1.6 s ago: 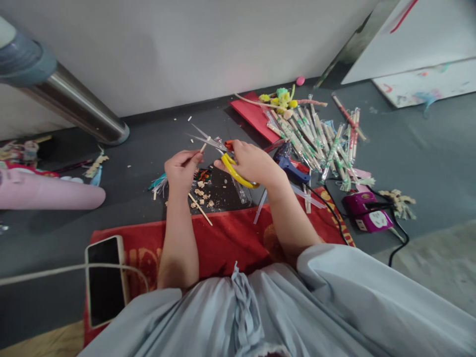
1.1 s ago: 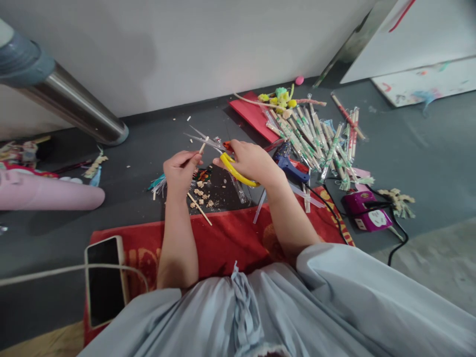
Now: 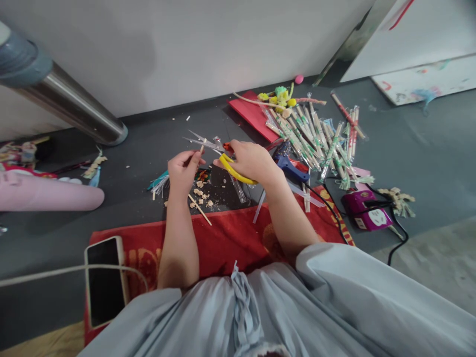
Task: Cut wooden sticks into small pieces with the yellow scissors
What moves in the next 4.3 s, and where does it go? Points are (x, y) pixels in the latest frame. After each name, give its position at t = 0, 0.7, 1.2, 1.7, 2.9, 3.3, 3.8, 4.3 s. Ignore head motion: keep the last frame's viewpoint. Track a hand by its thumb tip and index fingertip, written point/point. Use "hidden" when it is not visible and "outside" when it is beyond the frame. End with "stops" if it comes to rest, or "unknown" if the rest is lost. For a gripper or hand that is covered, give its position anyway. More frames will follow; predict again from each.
left hand: (202, 151)/(203, 154) (204, 155)/(200, 155) (202, 155)/(199, 155) (203, 157)/(204, 158) (203, 157)/(202, 159) (204, 158)/(206, 159) (204, 158)/(208, 161) (203, 157)/(205, 165)

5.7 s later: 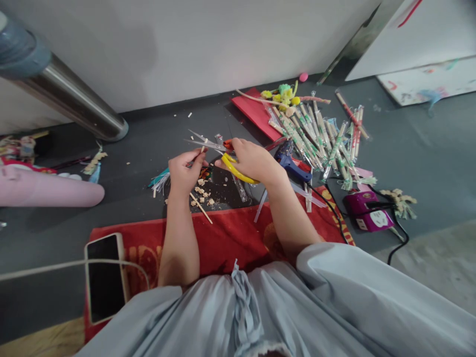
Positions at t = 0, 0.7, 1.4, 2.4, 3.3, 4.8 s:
yellow and red handled scissors: (224, 151) (223, 151) (221, 151) (222, 151) (221, 149) (219, 141)
left hand: (205, 154)/(207, 152) (204, 155)/(207, 161) (203, 154)/(206, 162) (204, 153)/(207, 160) (203, 152)/(207, 152) (231, 173)/(219, 179)

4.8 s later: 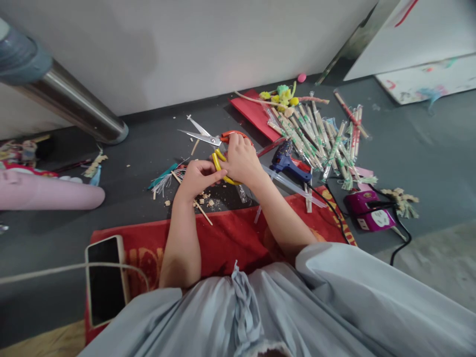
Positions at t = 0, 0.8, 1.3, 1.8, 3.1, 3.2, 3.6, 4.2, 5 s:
yellow and red handled scissors: (218, 143) (216, 144) (221, 142) (220, 150) (220, 150) (220, 150) (222, 151) (222, 153) (219, 156)
left hand: (230, 174)/(218, 180) (228, 176)/(212, 182) (207, 154)/(207, 166) (201, 154)/(200, 155) (202, 154)/(204, 155) (201, 154)/(203, 155) (199, 153)/(201, 154) stops
right hand: (215, 155)/(226, 143) (214, 156)/(225, 144) (215, 156)/(228, 141) (213, 166)/(224, 146) (215, 162)/(224, 146) (215, 160)/(225, 147) (216, 159)/(229, 149) (213, 162)/(229, 154) (212, 164)/(229, 159)

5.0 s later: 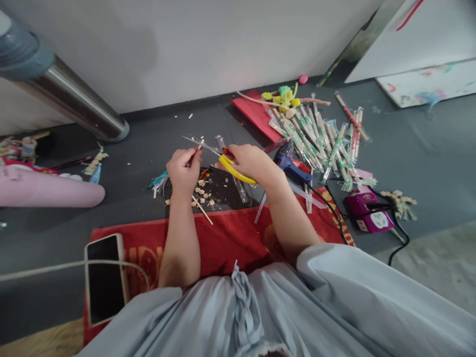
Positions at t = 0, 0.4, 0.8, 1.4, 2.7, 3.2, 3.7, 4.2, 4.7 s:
yellow and red handled scissors: (221, 156) (220, 156) (220, 152) (220, 152) (214, 156) (213, 160) (213, 160) (218, 155) (220, 153)
thin wooden stick: (200, 147) (200, 147) (200, 149) (201, 150) (199, 148) (198, 151) (198, 153) (189, 151) (190, 155)
left hand: (200, 151)/(203, 153) (200, 151)/(204, 155) (202, 151)/(207, 161) (203, 153)/(206, 159) (196, 156)/(202, 155) (196, 156)/(198, 163) (200, 154)/(201, 164) (192, 152)/(196, 157) (193, 152)/(193, 167)
right hand: (214, 164)/(230, 159) (212, 164)/(229, 160) (212, 165)/(224, 148) (211, 165)/(225, 152) (204, 164)/(223, 158) (202, 170)/(219, 166) (203, 169)/(220, 167) (207, 164)/(227, 161) (211, 161)/(234, 161)

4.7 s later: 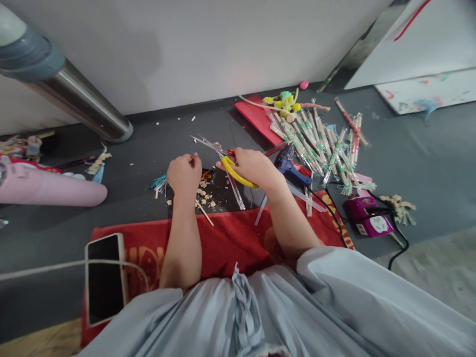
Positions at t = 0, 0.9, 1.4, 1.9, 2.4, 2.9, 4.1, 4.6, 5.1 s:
yellow and red handled scissors: (222, 155) (197, 144) (179, 137) (177, 136) (179, 136) (179, 135) (212, 158) (223, 167) (218, 159)
thin wooden stick: (193, 157) hidden hidden hidden hidden hidden hidden (190, 159) (184, 150)
left hand: (196, 153)/(195, 168) (191, 166)/(191, 154) (189, 167)/(188, 157) (189, 168)/(189, 158) (188, 168)/(189, 157) (187, 167)/(189, 157) (188, 167)/(191, 159) (187, 164)/(190, 157) (184, 156)/(188, 149)
right hand: (214, 163)/(236, 163) (193, 151)/(210, 142) (175, 140)/(187, 134) (176, 139)/(184, 134) (180, 137)/(187, 134) (176, 141)/(188, 134) (208, 163)/(225, 159) (216, 174)/(236, 171) (209, 169)/(229, 163)

